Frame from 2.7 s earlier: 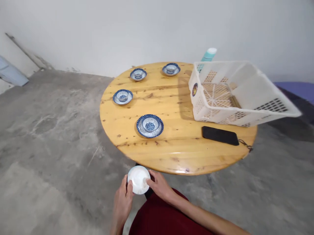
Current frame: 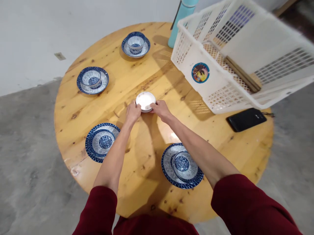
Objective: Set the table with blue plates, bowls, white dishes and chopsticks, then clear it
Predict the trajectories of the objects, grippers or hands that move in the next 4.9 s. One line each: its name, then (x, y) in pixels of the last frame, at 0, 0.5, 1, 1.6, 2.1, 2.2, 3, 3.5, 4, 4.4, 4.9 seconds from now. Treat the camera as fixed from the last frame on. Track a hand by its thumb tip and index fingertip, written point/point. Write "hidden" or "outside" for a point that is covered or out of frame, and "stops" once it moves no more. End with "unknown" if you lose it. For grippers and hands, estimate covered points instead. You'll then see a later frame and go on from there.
small white dish: (146, 101) (146, 101) (159, 93) (218, 175) (232, 178) (231, 172) (221, 158) (222, 159) (221, 157) (221, 156) (219, 158)
left hand: (138, 105)/(140, 104) (137, 103)/(138, 100) (149, 100)/(152, 95) (205, 177)/(206, 164) (238, 198)/(222, 171) (238, 196)/(222, 171) (219, 210)/(212, 197) (213, 212)/(206, 200) (212, 213)/(204, 200) (210, 211)/(202, 197) (207, 208)/(199, 194)
right hand: (149, 105)/(150, 107) (155, 101)/(154, 99) (174, 97)/(167, 94) (231, 180)/(227, 173) (245, 186)/(237, 177) (242, 178)/(235, 170) (235, 164)/(229, 156) (235, 168)/(227, 161) (233, 164)/(226, 157) (234, 159)/(227, 155) (263, 172)/(254, 170)

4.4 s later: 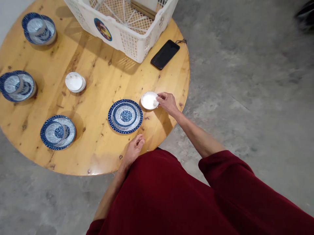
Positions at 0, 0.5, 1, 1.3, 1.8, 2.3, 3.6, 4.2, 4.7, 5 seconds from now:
small white dish: (74, 81) (74, 81) (74, 81) (74, 81) (74, 81) (74, 81) (76, 83) (89, 140) (87, 135) (89, 135)
left hand: (145, 140)/(145, 136) (142, 139)/(141, 135) (125, 154)/(125, 151) (120, 161)/(121, 157) (82, 192)/(88, 180) (69, 186)/(77, 174) (40, 157)/(50, 152) (68, 159)/(75, 160) (80, 150)/(87, 138) (80, 147)/(86, 135)
right hand: (157, 98)/(155, 97) (173, 96)/(171, 98) (169, 98)/(166, 97) (172, 117)/(170, 115) (138, 166)/(139, 161) (90, 134)/(92, 132) (87, 85)/(88, 87) (94, 140)/(96, 141) (93, 136)/(95, 136) (94, 136)/(97, 135)

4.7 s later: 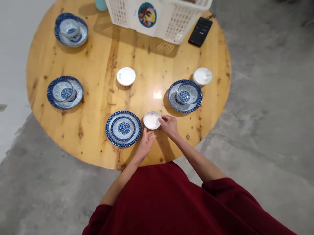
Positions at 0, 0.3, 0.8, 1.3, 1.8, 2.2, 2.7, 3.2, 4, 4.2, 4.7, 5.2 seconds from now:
left hand: (155, 134)/(148, 126) (155, 130)/(146, 122) (155, 132)/(148, 123) (156, 132)/(149, 123) (151, 144)/(149, 136) (142, 149)/(144, 144) (130, 159)/(134, 153) (125, 171)/(126, 163) (90, 194)/(96, 182) (56, 201)/(66, 188) (51, 174)/(62, 164) (57, 131)/(68, 128)
right hand: (159, 118)/(158, 120) (160, 118)/(158, 119) (161, 120)/(158, 119) (162, 121)/(159, 120) (162, 106)/(160, 105) (136, 82)/(136, 85) (161, 117)/(161, 114) (154, 151)/(153, 146) (119, 175)/(120, 168) (90, 182)/(92, 176) (110, 126)/(111, 125) (126, 84)/(125, 86)

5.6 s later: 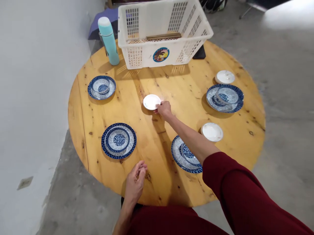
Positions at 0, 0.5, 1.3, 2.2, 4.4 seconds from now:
small white dish: (152, 102) (156, 101) (150, 150) (150, 149) (147, 147)
small white dish: hidden (148, 104) (148, 104) (148, 104) (105, 112)
left hand: (145, 168)/(145, 163) (129, 166)/(133, 160) (144, 161)/(146, 153) (145, 161)/(146, 153) (104, 119)/(106, 115)
right hand: (157, 106)/(155, 106) (160, 99)/(159, 103) (157, 153)/(156, 159) (157, 150)/(155, 151) (115, 114)/(114, 115)

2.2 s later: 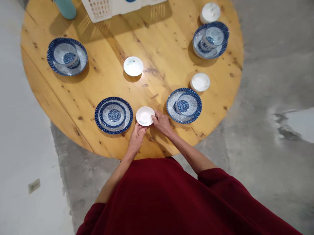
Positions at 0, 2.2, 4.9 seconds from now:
small white dish: (133, 66) (89, 92) (86, 75)
left hand: (144, 128)/(143, 121) (85, 100)/(86, 96) (229, 142)/(221, 135)
right hand: (152, 116)/(150, 117) (96, 92)/(95, 93) unknown

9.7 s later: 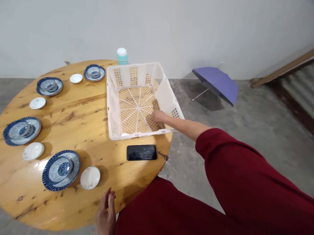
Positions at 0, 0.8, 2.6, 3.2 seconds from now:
bundle of wooden chopsticks: (158, 114) (155, 115) (166, 70) (111, 175)
left hand: (112, 195)/(111, 191) (111, 194)/(110, 191) (108, 192)/(109, 186) (121, 175)/(122, 171)
right hand: (153, 120)/(153, 118) (152, 120)/(155, 114) (155, 84)/(153, 89) unknown

